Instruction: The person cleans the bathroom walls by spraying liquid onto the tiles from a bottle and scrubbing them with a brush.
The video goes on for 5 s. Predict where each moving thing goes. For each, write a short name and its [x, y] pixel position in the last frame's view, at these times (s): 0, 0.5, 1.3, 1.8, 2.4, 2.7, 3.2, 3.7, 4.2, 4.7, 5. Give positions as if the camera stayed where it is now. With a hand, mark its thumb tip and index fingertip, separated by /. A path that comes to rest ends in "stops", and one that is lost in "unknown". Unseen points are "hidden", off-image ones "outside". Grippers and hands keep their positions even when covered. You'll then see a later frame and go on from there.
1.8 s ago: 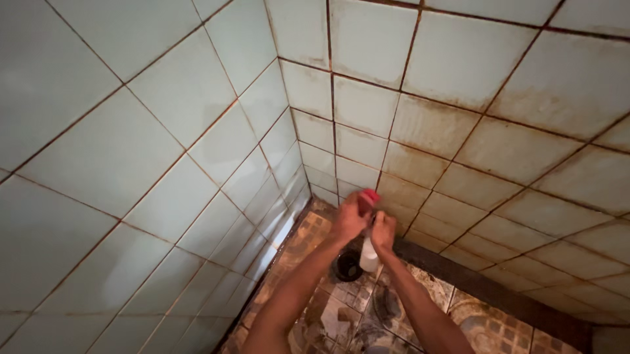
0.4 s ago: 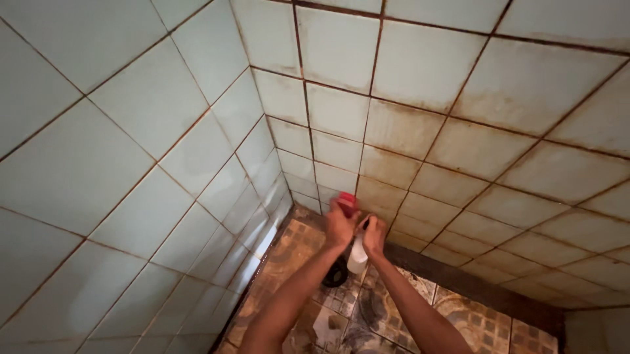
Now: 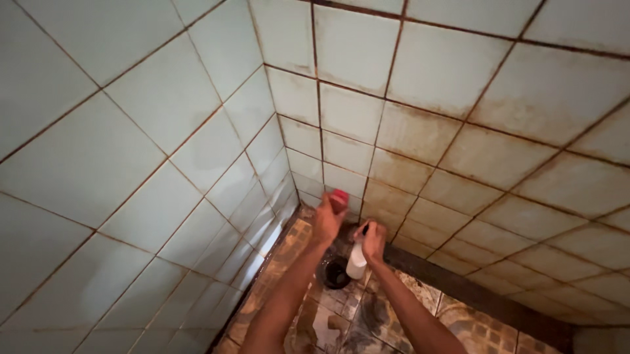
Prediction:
red scrub brush: [338, 202] [327, 197] [318, 190] [353, 208] [354, 202] [329, 196] [319, 194] [338, 198] [327, 198] [344, 204] [307, 189]
left hand: [348, 209]/[334, 195] [338, 202]/[319, 196] [312, 185]/[315, 189] [356, 207]/[355, 207] [361, 213]/[343, 199] [337, 204]/[320, 191] [328, 201]/[308, 190] [346, 200]/[333, 192] [334, 203]/[319, 194] [350, 210]/[345, 200] [316, 196]/[298, 186]
right hand: [372, 221]/[360, 233] [372, 222]/[360, 231] [376, 223]/[365, 231] [374, 221]/[363, 230] [368, 214]/[361, 219] [362, 209]/[353, 222] [361, 209]/[352, 221] [370, 220]/[358, 231] [375, 216]/[360, 232] stops

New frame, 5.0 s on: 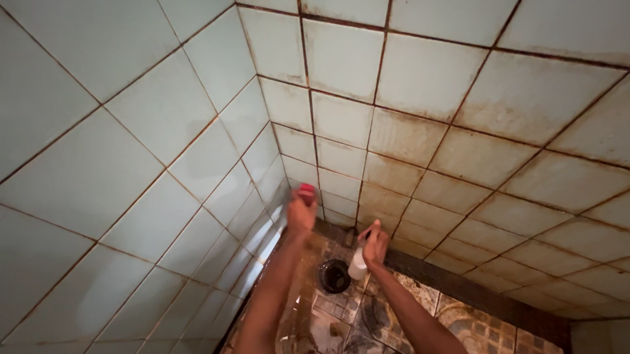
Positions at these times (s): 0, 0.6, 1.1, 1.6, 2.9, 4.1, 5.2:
red scrub brush: [306, 195] [346, 183] [337, 183] [321, 135] [315, 133] [332, 202] [322, 198]
left hand: [315, 201]/[298, 192] [359, 188]/[331, 174] [349, 187]/[325, 175] [336, 137]/[307, 134] [326, 122]/[298, 117] [342, 204]/[323, 194] [332, 201]/[315, 191]

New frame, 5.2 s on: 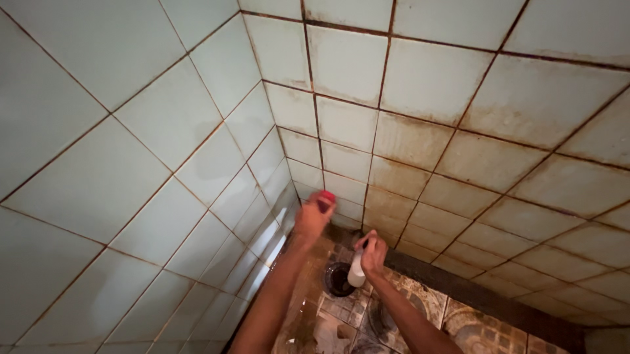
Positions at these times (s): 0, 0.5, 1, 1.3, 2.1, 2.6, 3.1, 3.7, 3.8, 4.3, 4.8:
red scrub brush: [325, 203] [309, 206] [309, 207] [309, 206] [303, 209] [303, 210] [307, 219] [312, 219] [312, 220] [313, 223] [307, 223]
white spray bottle with black nozzle: [358, 266] [323, 267] [308, 277] [316, 276] [337, 254] [322, 265] [374, 221] [343, 235] [344, 237] [348, 243] [353, 229]
left hand: [335, 205]/[318, 195] [317, 212]/[301, 207] [317, 213]/[299, 204] [317, 213]/[300, 206] [312, 214]/[298, 214] [311, 216]/[297, 215] [314, 221]/[303, 219] [319, 221]/[307, 219] [318, 222]/[305, 218] stops
right hand: [375, 230]/[360, 245] [318, 251]/[323, 251] [295, 281]/[298, 270] [306, 280]/[318, 258] [331, 230]/[333, 215] [309, 271]/[319, 252] [338, 220]/[342, 210] [340, 225]/[353, 208] [349, 219]/[350, 207] [341, 227]/[349, 192] [347, 231]/[353, 202]

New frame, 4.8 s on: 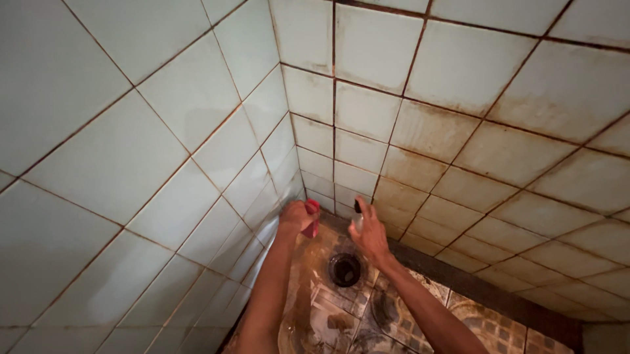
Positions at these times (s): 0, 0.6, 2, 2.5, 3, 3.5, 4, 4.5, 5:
red scrub brush: [311, 215] [342, 196] [354, 192] [345, 167] [336, 197] [319, 196] [323, 196] [333, 205] [336, 154]
white spray bottle with black nozzle: [358, 222] [373, 232] [372, 236] [371, 236] [346, 249] [289, 274] hidden hidden hidden
left hand: [320, 216]/[305, 214] [351, 200]/[338, 192] [366, 193]/[350, 189] [358, 169]/[333, 166] [343, 203]/[325, 195] [325, 202]/[309, 194] [330, 202]/[313, 196] [339, 191]/[320, 201] [325, 144]/[335, 163]
right hand: [352, 224]/[360, 195] [361, 227]/[377, 205] [362, 226]/[382, 203] [360, 227]/[381, 203] [337, 249]/[345, 232] [278, 278]/[281, 253] [295, 271]/[303, 242] [330, 222]/[342, 191] [351, 171]/[344, 151]

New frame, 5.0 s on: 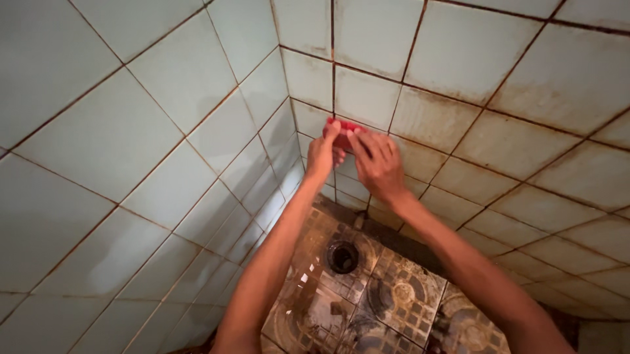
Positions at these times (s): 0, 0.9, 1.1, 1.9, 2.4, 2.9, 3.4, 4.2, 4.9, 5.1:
red scrub brush: [345, 136] [312, 173] [314, 152] outside outside outside outside outside outside outside
left hand: [334, 125]/[343, 146] [314, 157]/[300, 162] [308, 161]/[298, 165] [188, 158]/[182, 151] [129, 40]/[128, 25] [118, 94]/[123, 71] [94, 90]/[104, 61] [117, 102]/[120, 81] [101, 127]/[105, 93] [104, 138]/[117, 110]
right hand: [360, 154]/[353, 134] [326, 196]/[320, 169] [328, 166]/[316, 145] [172, 17]/outside outside outside outside outside [346, 10]/outside [345, 22]/outside

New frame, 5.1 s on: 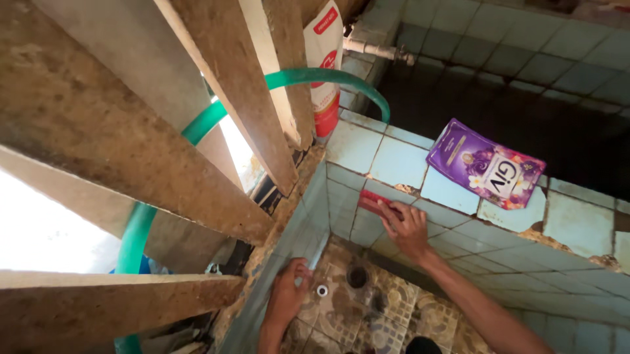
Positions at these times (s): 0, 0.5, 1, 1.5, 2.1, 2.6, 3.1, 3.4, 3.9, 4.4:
red scrub brush: [378, 206] [380, 212] [388, 216] [405, 218] [399, 237] [333, 268] [304, 284] [348, 250] [382, 249] [385, 251]
left hand: [306, 280]/[305, 267] [319, 254]/[310, 244] [381, 217]/[374, 212] [399, 214]/[398, 213] [369, 251]/[366, 257] [307, 312]/[305, 303] [298, 330]/[293, 325] [323, 295]/[311, 290] [324, 288]/[316, 280] [323, 283]/[313, 277]
right hand: [384, 222]/[381, 204] [392, 225]/[382, 210] [400, 230]/[395, 220] [412, 232]/[412, 222] [409, 246]/[402, 233] [337, 277]/[338, 260] [309, 286]/[304, 277] [352, 251]/[348, 246] [388, 251]/[384, 245] [393, 255]/[389, 246]

